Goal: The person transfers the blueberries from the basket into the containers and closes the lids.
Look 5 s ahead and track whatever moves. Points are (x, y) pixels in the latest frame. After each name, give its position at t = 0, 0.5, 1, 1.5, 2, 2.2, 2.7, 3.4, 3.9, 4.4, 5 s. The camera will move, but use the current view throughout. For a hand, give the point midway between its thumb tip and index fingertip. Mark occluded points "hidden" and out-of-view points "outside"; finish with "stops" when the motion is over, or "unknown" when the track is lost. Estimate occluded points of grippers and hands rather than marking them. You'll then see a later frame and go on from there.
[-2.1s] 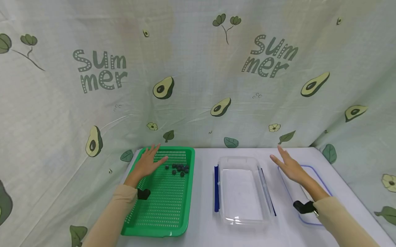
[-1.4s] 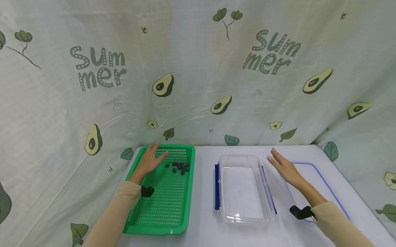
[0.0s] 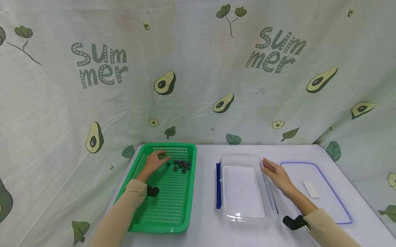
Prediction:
small dark blueberry: (168, 164) (168, 164) (168, 164) (169, 163) (169, 163) (169, 163) (167, 162) (170, 157) (182, 152) (194, 150) (215, 151)
left hand: (167, 156) (167, 160) (168, 162) (169, 164) (169, 165) (168, 165) (167, 164) (169, 158) (182, 154) (195, 153) (217, 153)

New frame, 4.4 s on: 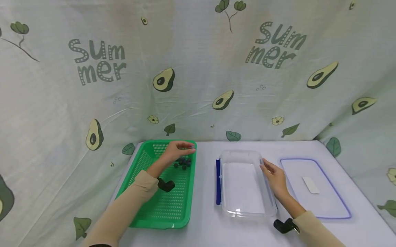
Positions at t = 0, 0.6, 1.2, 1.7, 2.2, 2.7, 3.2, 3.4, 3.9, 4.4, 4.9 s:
small dark blueberry: (194, 148) (214, 148) (230, 154) (236, 159) (237, 161) (248, 168) stops
left hand: (195, 150) (216, 150) (234, 156) (239, 162) (240, 164) (239, 162) (228, 151) (221, 147) (207, 143) (193, 144) (182, 148)

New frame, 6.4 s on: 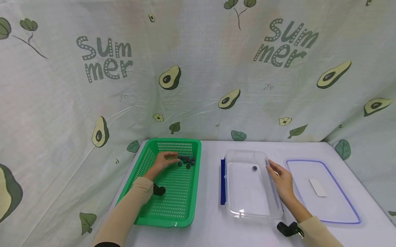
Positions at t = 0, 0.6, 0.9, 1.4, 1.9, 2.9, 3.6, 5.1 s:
dark blueberry: (180, 164) (180, 164) (180, 163) (181, 163) (181, 162) (185, 156) (198, 152) (236, 156)
left hand: (178, 159) (179, 163) (180, 164) (181, 165) (181, 164) (186, 158) (198, 153) (238, 158)

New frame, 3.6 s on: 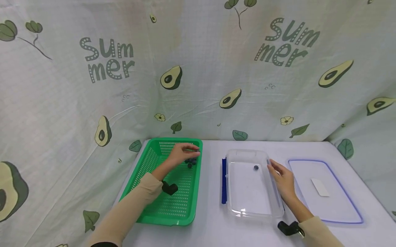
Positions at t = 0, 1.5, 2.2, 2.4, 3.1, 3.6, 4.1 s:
dark blueberry: (199, 151) (237, 156) (244, 160) (245, 161) (261, 181) stops
left hand: (199, 153) (239, 158) (248, 162) (248, 163) (247, 163) (238, 155) (219, 146)

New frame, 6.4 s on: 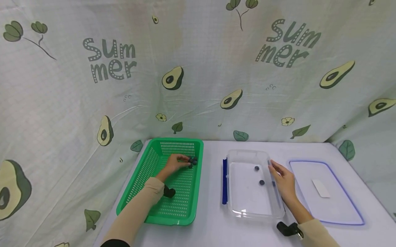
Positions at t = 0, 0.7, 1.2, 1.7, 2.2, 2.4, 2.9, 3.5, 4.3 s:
dark blueberry: (190, 166) (191, 165) (191, 165) (191, 166) (189, 163) (188, 161) (189, 155) (195, 149) (220, 150)
left hand: (190, 164) (191, 167) (192, 167) (192, 167) (190, 165) (189, 163) (190, 157) (195, 151) (220, 151)

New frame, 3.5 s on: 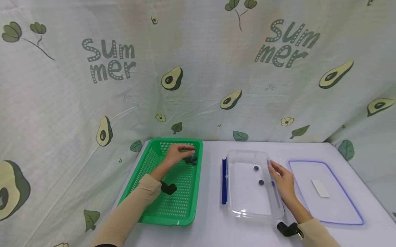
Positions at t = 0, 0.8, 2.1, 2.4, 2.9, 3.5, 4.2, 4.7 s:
dark blueberry: (194, 150) (219, 150) (240, 161) (249, 180) stops
left hand: (194, 151) (220, 151) (242, 163) (242, 163) (235, 157) (216, 149) (193, 147) (181, 149)

